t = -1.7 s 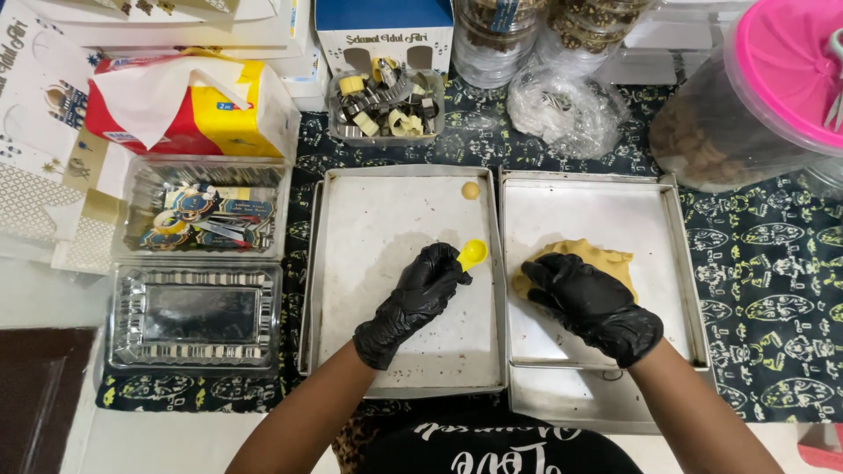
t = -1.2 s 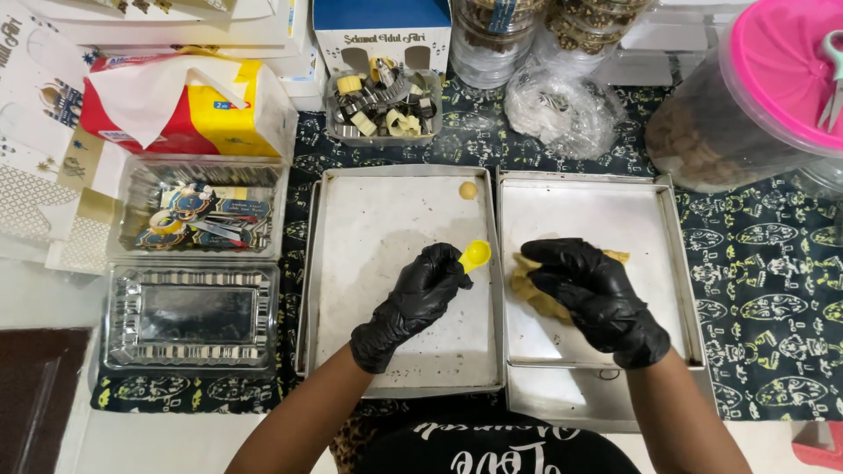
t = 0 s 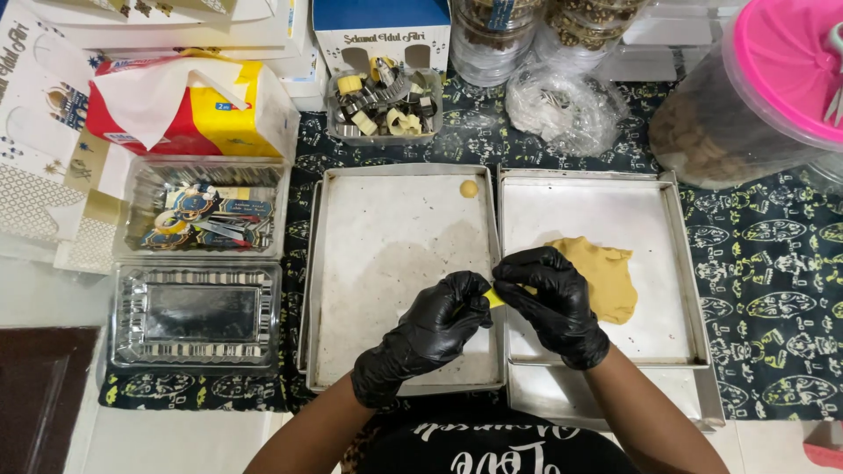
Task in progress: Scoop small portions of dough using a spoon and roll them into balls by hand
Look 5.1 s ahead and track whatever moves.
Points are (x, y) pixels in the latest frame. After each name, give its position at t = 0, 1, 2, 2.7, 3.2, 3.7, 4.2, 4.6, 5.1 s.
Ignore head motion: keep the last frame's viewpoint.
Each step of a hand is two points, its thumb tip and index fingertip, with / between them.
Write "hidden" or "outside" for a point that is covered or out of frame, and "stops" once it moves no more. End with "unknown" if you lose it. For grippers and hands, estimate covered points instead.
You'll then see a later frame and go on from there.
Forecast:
yellow plastic measuring spoon: (491, 299) (474, 277) (487, 296) (458, 279) (459, 275) (479, 292) stops
small dough ball: hidden (487, 266) (502, 284) (471, 269) (473, 259) (483, 264) (493, 268) (497, 268) hidden
left hand: (490, 313)/(490, 295) (475, 300)/(473, 277) (481, 319)/(481, 290) (452, 302)/(453, 272) (454, 289)/(461, 273) (477, 328)/(473, 296) (478, 313)/(476, 288) (478, 314)/(477, 296) (486, 315)/(483, 299)
right hand: (495, 290)/(503, 268) (501, 288)/(492, 244) (517, 275)/(521, 260) (540, 279)/(543, 243) (541, 276)/(535, 253) (496, 270)/(489, 263) (481, 271)/(468, 262) (478, 272)/(472, 258) (487, 260)/(481, 256)

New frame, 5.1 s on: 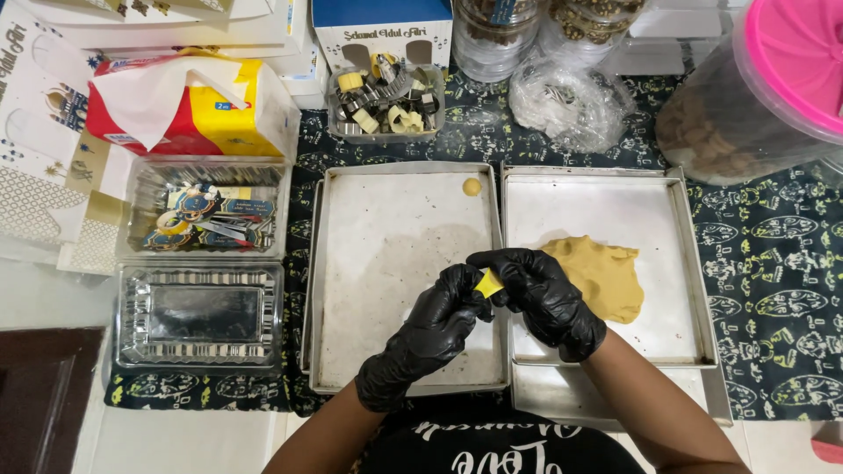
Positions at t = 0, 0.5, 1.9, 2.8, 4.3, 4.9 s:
yellow plastic measuring spoon: (486, 286) (484, 283) (479, 259) (483, 266) (472, 248) (464, 243)
small dough ball: hidden hidden (493, 248) hidden (483, 236) (475, 229)
left hand: (491, 312)/(489, 296) (492, 306)/(491, 293) (466, 278)/(476, 264) (468, 282)/(481, 277) (458, 257)/(466, 249) (451, 250)/(469, 246)
right hand: (492, 256)/(486, 253) (492, 258)/(478, 243) (485, 254)/(490, 234) (497, 245)/(488, 239) (510, 248)/(498, 237) (525, 266)/(528, 221)

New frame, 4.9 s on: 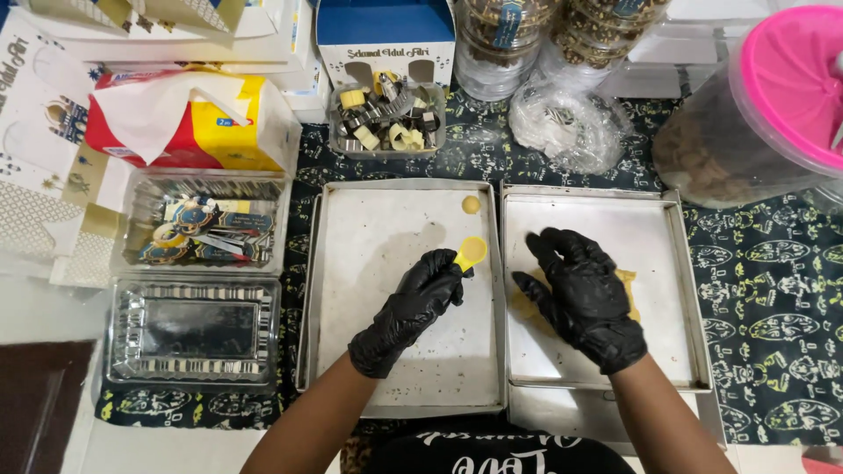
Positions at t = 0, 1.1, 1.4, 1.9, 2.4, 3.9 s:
yellow plastic measuring spoon: (462, 262) (466, 261) (462, 260) (443, 274) (455, 274) (451, 258)
small dough ball: (473, 249) (475, 251) (472, 248) (440, 248) (457, 246) (446, 231)
left hand: (448, 269)/(466, 265) (458, 280)/(464, 262) (450, 278)/(459, 263) (479, 298)/(466, 270) (485, 306)/(472, 280) (484, 283)/(471, 270)
right hand: (522, 286)/(526, 242) (488, 299)/(491, 236) (481, 297)/(488, 242) (462, 338)/(472, 257) (469, 292)/(484, 258) (515, 278)/(485, 255)

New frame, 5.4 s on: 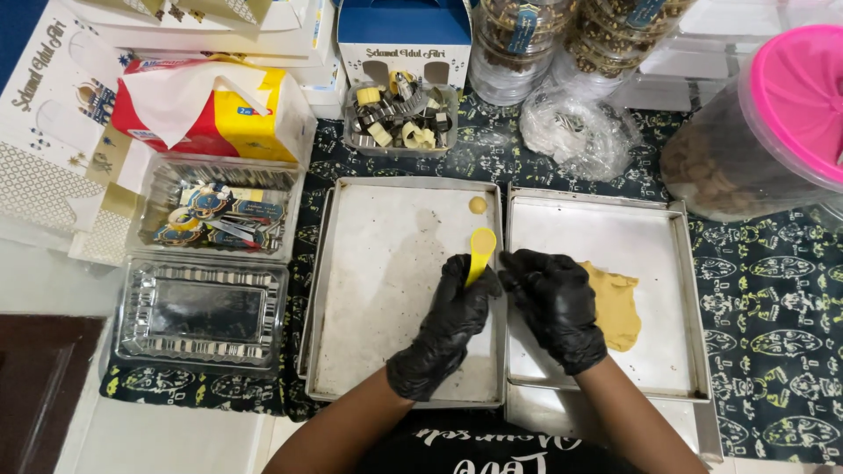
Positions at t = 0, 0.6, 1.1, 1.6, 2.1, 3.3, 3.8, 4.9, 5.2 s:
yellow plastic measuring spoon: (477, 265) (482, 274) (484, 274) (483, 271) (484, 274) hidden hidden (430, 295) (430, 295)
small dough ball: (483, 241) hidden hidden hidden (494, 272) (476, 290) (482, 299) (460, 211) (458, 211)
left hand: (493, 283)/(482, 264) (464, 275)/(474, 291) (482, 296)/(482, 283) (482, 297)/(486, 276) (476, 303)/(480, 290) (485, 302)/(482, 266) (492, 307)/(482, 288) (460, 205)/(452, 195) (456, 201)/(445, 189)
right hand: (501, 269)/(513, 254) (504, 270)/(503, 253) (490, 285)/(500, 264) (495, 300)/(502, 266) (509, 294)/(499, 274) (561, 327)/(530, 316) (568, 345)/(535, 330) (563, 294)/(516, 271) (562, 292)/(514, 267)

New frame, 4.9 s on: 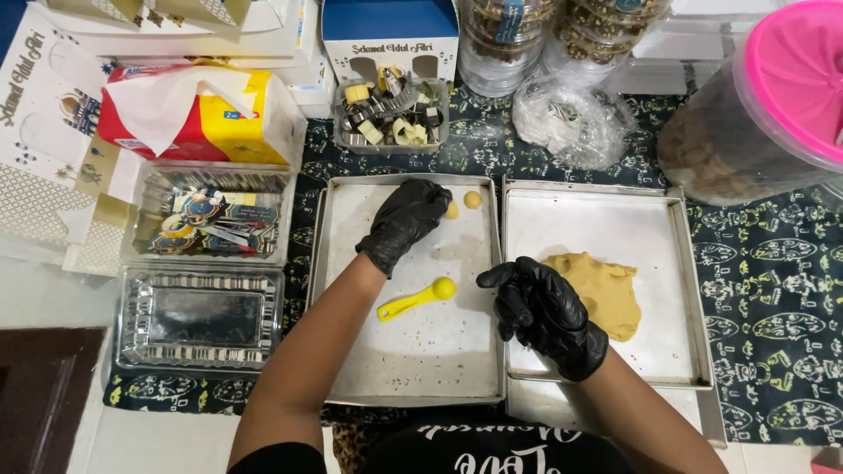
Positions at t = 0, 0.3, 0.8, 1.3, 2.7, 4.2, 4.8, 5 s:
yellow plastic measuring spoon: (419, 298) (419, 298) (419, 298) (419, 298) (438, 265) (430, 260) stops
left hand: (450, 204)/(441, 193) (445, 201)/(433, 188) (461, 208)/(446, 188) (457, 204)/(446, 179) (434, 285)/(429, 254) (425, 254)/(428, 266) (428, 269)/(428, 254) (425, 269)/(428, 254)
right hand: (553, 292)/(507, 270) (552, 291)/(504, 266) (533, 286)/(494, 268) (535, 279)/(507, 254) (502, 308)/(502, 252) (515, 287)/(519, 256) (528, 309)/(528, 273) (537, 302)/(543, 264)

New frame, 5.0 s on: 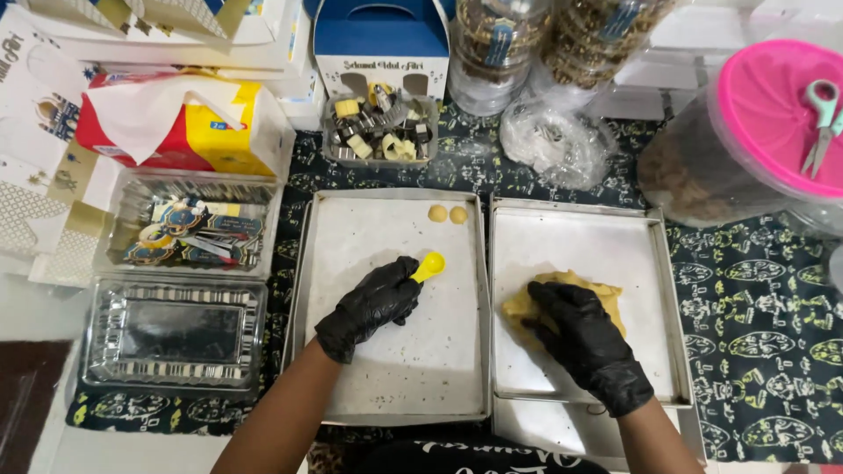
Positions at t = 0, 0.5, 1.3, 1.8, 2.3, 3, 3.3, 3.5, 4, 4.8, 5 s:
yellow plastic measuring spoon: (421, 274) (418, 276) (417, 279) (418, 280) (415, 281) (412, 281) (412, 283) (414, 281) (470, 317) stops
small piece of dough: hidden hidden hidden hidden hidden hidden hidden (544, 298) (494, 303) (489, 306) hidden
left hand: (414, 285)/(417, 270) (414, 283)/(417, 270) (417, 285)/(417, 267) (414, 285)/(417, 272) (414, 288)/(416, 273) (413, 288)/(417, 277) (414, 289)/(419, 278) (414, 291)/(421, 276) (464, 322)/(475, 308) (459, 336)/(468, 309) (460, 335)/(471, 308)
right hand: (524, 321)/(530, 283) (522, 306)/(524, 303) (517, 313)/(522, 291) (551, 305)/(541, 287) (524, 320)/(527, 298) (526, 318)/(524, 302) (526, 322)/(526, 306) (529, 302)/(534, 276) (508, 315)/(513, 288) (500, 299)/(482, 277) (493, 308)/(492, 288)

